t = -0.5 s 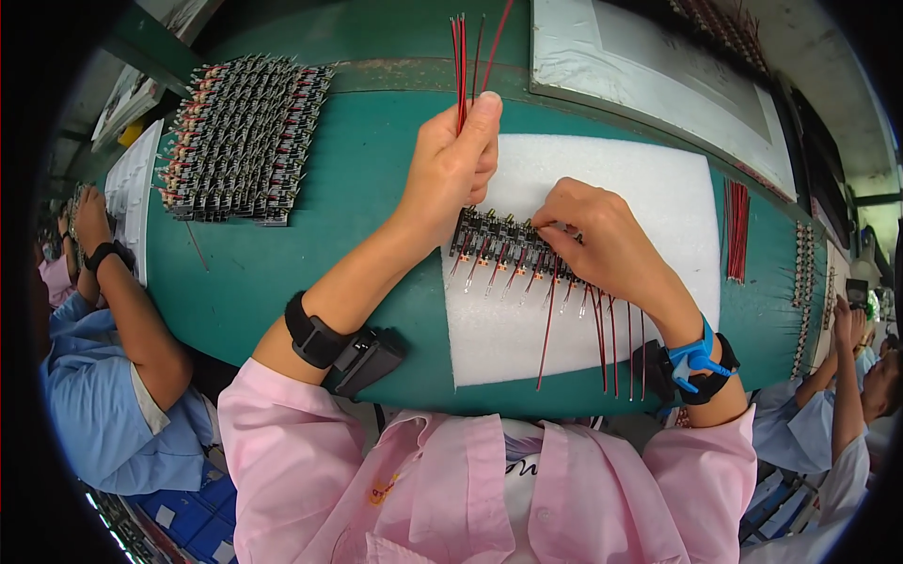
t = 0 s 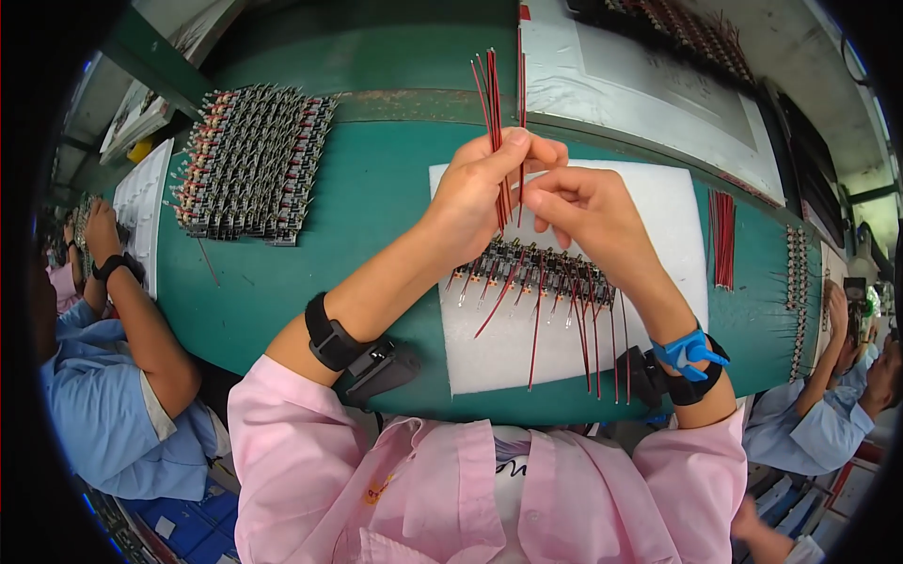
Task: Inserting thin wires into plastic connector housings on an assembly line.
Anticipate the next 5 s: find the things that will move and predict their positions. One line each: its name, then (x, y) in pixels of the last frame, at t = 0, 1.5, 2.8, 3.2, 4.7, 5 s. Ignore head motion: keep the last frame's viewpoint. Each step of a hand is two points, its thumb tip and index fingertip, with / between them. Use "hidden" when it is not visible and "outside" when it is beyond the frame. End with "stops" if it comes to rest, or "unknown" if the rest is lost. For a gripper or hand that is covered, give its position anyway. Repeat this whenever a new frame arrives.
bundle of red wires: (497, 134) (488, 170) (487, 166) (484, 167) (484, 168) (468, 156)
single red wire: (522, 127) (557, 152) (543, 166) (545, 165) (544, 177) (517, 231)
left hand: (516, 123)/(546, 153) (510, 199)/(493, 206) (510, 184)/(472, 203) (509, 185)/(475, 203) (508, 189)/(487, 199) (490, 166)/(476, 192)
right hand: (535, 199)/(532, 207) (529, 221)/(537, 226) (521, 233)/(529, 233) (520, 233)/(530, 234) (516, 235)/(524, 233) (519, 240)/(522, 237)

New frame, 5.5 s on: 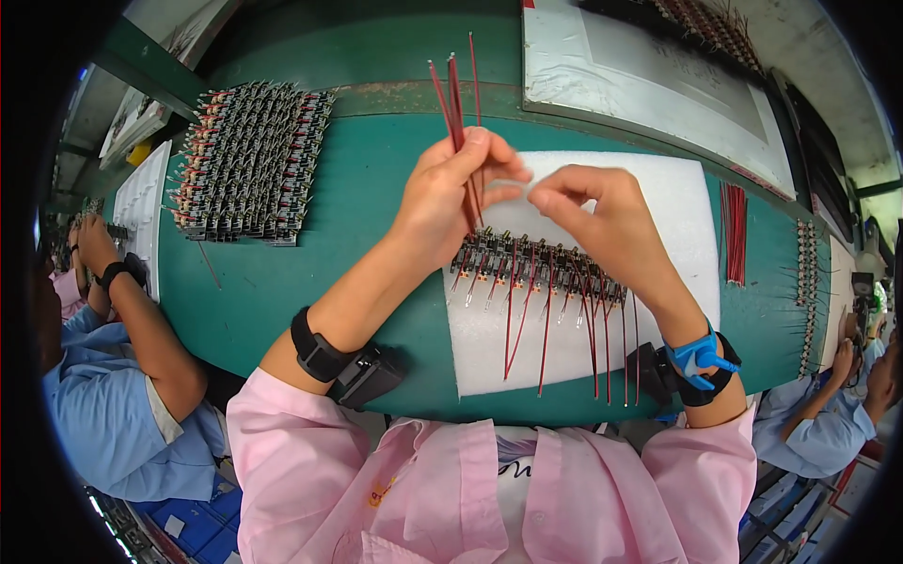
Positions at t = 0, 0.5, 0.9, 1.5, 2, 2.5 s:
bundle of red wires: (460, 141) (496, 135) (480, 153) (483, 164) (487, 174) (491, 180)
single red wire: (477, 113) (588, 104) (575, 109) (564, 118) (567, 128) (573, 130)
left hand: (485, 121)/(514, 151) (520, 145)/(533, 173) (517, 182)/(512, 198) (513, 197)/(506, 207) (508, 201)/(504, 207) (505, 212)/(498, 214)
right hand: (540, 201)/(538, 199) (546, 170)/(540, 182) (528, 172)/(523, 181) (524, 177)/(528, 190) (522, 184)/(529, 197) (522, 202)/(527, 209)

